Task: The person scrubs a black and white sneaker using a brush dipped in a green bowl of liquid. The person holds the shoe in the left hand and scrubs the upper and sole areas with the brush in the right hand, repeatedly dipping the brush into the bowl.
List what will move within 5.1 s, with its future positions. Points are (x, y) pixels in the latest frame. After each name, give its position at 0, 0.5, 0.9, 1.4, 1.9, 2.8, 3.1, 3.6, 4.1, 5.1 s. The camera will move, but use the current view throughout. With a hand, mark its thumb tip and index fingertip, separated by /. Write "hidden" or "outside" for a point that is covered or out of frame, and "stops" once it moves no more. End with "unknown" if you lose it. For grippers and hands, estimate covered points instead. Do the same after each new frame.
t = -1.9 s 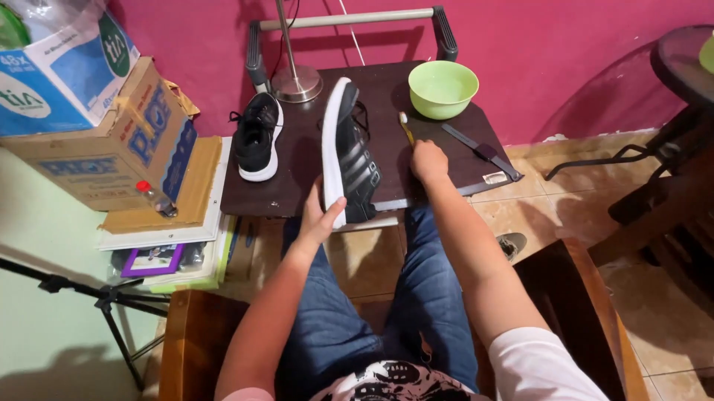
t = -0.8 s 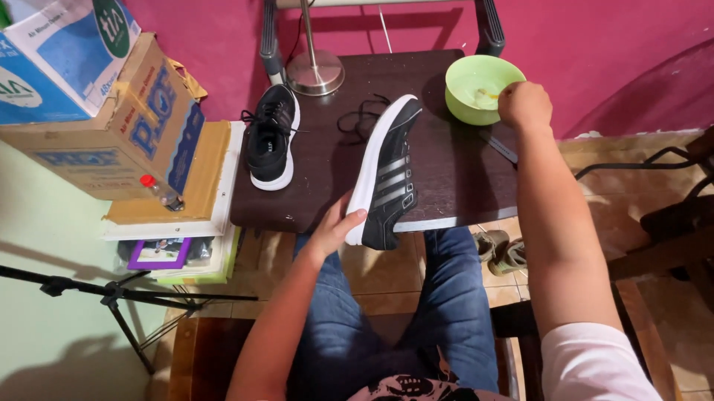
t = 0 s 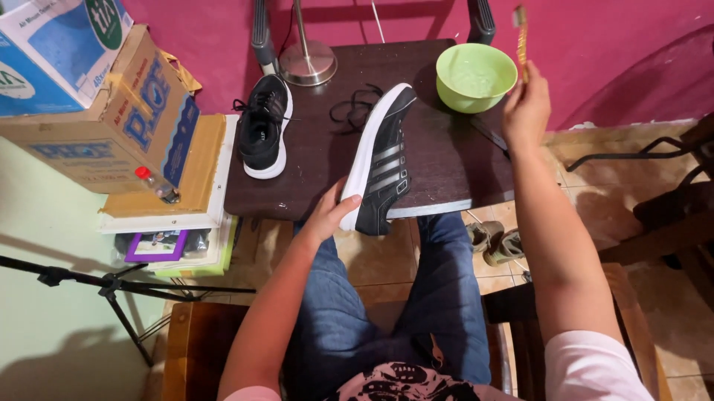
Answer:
black and white striped sneaker: (380, 162) (379, 160) (365, 161) (358, 214) (387, 275) (389, 279) (391, 284) (390, 281) (381, 276) (386, 281)
yellow toothbrush: (522, 47) (515, 50) (489, 71) (467, 157) (453, 245) (466, 225) (468, 228) (437, 250) (439, 244) (444, 251)
left hand: (358, 197)/(359, 174) (366, 197)/(354, 174) (359, 206)/(345, 180) (349, 273)/(325, 227) (367, 328)/(355, 278) (374, 327)/(351, 278) (378, 331)/(352, 279) (378, 328)/(349, 279) (369, 321)/(341, 272) (362, 327)/(359, 287)
right hand: (522, 81)/(529, 62) (509, 92)/(516, 68) (500, 110)/(500, 89) (492, 202)/(486, 184) (473, 280)/(469, 254) (473, 271)/(468, 251) (484, 267)/(481, 246) (461, 285)/(451, 268) (470, 280)/(459, 264) (468, 286)/(464, 262)

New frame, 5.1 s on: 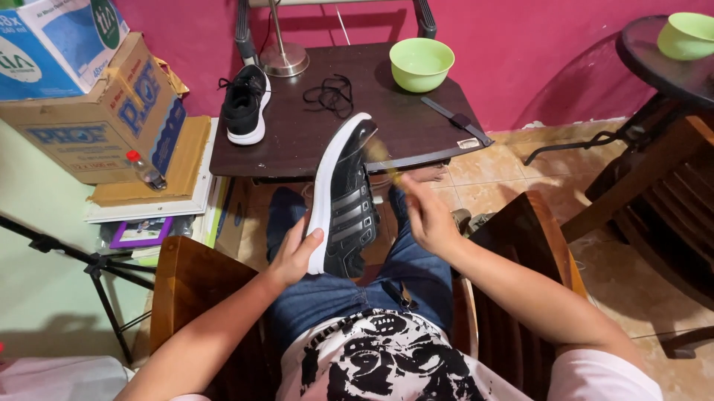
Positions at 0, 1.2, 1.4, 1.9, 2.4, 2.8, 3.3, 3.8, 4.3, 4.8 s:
yellow toothbrush: (389, 168) (405, 148) (380, 173) (368, 182) (405, 150) (373, 187) (371, 188) (375, 189) (385, 173) (381, 186)
left hand: (323, 230)/(322, 209) (331, 226)/(314, 206) (332, 227)/(316, 206) (332, 227)/(313, 203) (327, 226)/(309, 199) (325, 224)/(305, 198) (324, 223)/(306, 201) (319, 229)/(331, 223) (325, 230)/(340, 240) (321, 230)/(333, 246)
right hand: (411, 198)/(405, 174) (423, 183)/(411, 163) (410, 201)/(395, 184) (407, 201)/(391, 184) (425, 184)/(418, 161) (407, 208)/(392, 194) (409, 203)/(392, 191) (412, 203)/(399, 188) (416, 191)/(404, 172) (414, 200)/(400, 185)

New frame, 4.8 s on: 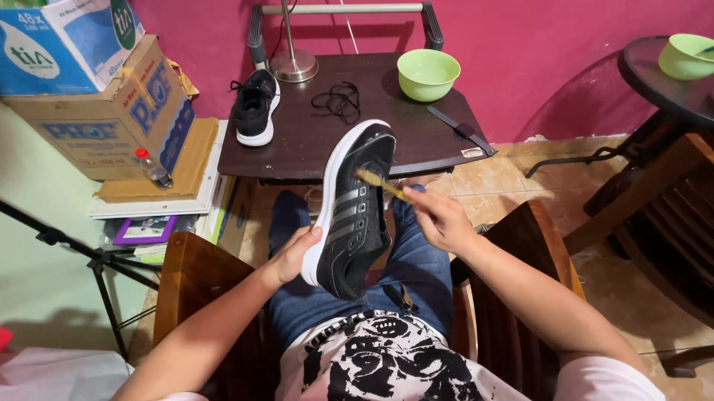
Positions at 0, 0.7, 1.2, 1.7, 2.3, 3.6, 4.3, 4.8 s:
yellow toothbrush: (387, 187) (399, 171) (389, 187) (389, 190) (395, 172) (404, 158) (366, 196) (390, 171)
left hand: (327, 228)/(338, 244) (326, 226)/(338, 238) (322, 223)/(334, 234) (321, 228)/(329, 234) (322, 227)/(328, 234) (329, 222)/(311, 199) stops
right hand: (419, 202)/(406, 187) (425, 196)/(415, 179) (422, 202)/(408, 188) (424, 199)/(411, 185) (421, 200)/(408, 188) (419, 195)/(412, 173) (406, 215)/(392, 196) (412, 199)/(401, 180)

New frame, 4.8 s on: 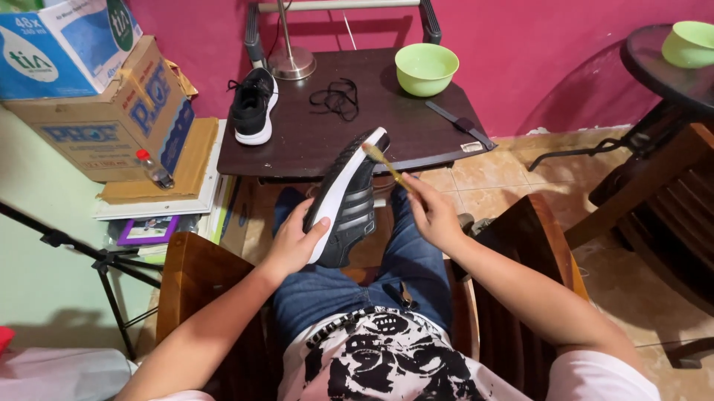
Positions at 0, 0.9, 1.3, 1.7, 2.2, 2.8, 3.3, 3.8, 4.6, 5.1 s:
black and white striped sneaker: (346, 199) (349, 202) (350, 202) (338, 202) (348, 218) (347, 215) (344, 212) (349, 219) (344, 218) (333, 206)
yellow toothbrush: (389, 168) (371, 197) (398, 166) (360, 195) (392, 187) (402, 174) (405, 169) (387, 186) (375, 202) (389, 189)
left hand: (330, 219)/(312, 202) (325, 219)/(317, 203) (329, 218)/(325, 202) (320, 225)/(311, 205) (334, 244)/(316, 216) (327, 243)/(313, 213) (318, 240)/(311, 217) (320, 244)/(326, 226) (329, 247)/(313, 221) (325, 247)/(289, 207)
right hand: (411, 196)/(400, 177) (414, 205)/(398, 192) (422, 192)/(412, 173) (401, 212)/(384, 193) (421, 209)/(413, 190) (423, 204)/(415, 183) (422, 200)/(414, 178) (419, 209)/(409, 189) (416, 216)/(404, 203) (423, 208)/(413, 190)

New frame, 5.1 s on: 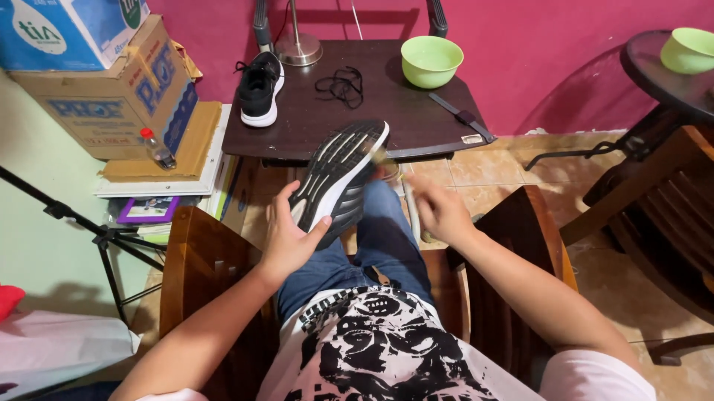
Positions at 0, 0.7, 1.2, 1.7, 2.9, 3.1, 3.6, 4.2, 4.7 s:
black and white striped sneaker: (338, 183) (346, 187) (336, 170) (344, 189) (350, 197) (351, 199) (346, 191) (348, 194) (354, 202)
yellow toothbrush: (393, 170) (401, 160) (408, 154) (393, 172) (390, 169) (370, 194) (382, 178) (386, 174) (389, 184)
left hand: (329, 222)/(296, 182) (333, 222)/(304, 185) (323, 217)/(289, 177) (327, 219)/(299, 183) (335, 220)/(316, 198) (334, 220)/(316, 197) (328, 216)/(310, 194) (327, 216)/(312, 193) (321, 220)/(320, 200)
right hand: (424, 190)/(416, 172) (414, 197)/(401, 183) (431, 184)/(423, 167) (421, 196)/(412, 177) (415, 201)/(401, 185) (415, 203)/(396, 190) (423, 196)/(408, 177) (418, 198)/(404, 184) (417, 204)/(405, 191)

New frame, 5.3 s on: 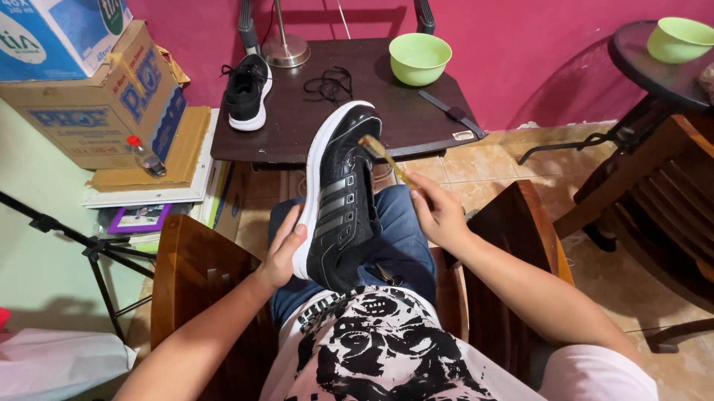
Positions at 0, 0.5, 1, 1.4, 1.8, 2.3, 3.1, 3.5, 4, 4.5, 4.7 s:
yellow toothbrush: (390, 163) (394, 158) (380, 172) (374, 182) (366, 188) (386, 173) (392, 159) (377, 176) (383, 173) (368, 183) (377, 175)
left hand: (313, 222)/(307, 198) (305, 224)/(301, 200) (309, 224)/(302, 199) (317, 227)/(310, 200) (318, 225)/(305, 197) (327, 228)/(311, 198) (319, 222)/(301, 194) (319, 225)/(306, 196) stops
right hand: (414, 197)/(403, 181) (419, 189)/(408, 172) (410, 203)/(397, 191) (419, 196)/(405, 179) (408, 207)/(390, 193) (422, 192)/(412, 172) (419, 192)/(407, 173) (417, 194)/(404, 177) (413, 200)/(396, 187) (406, 205)/(393, 191) (417, 193)/(407, 174)

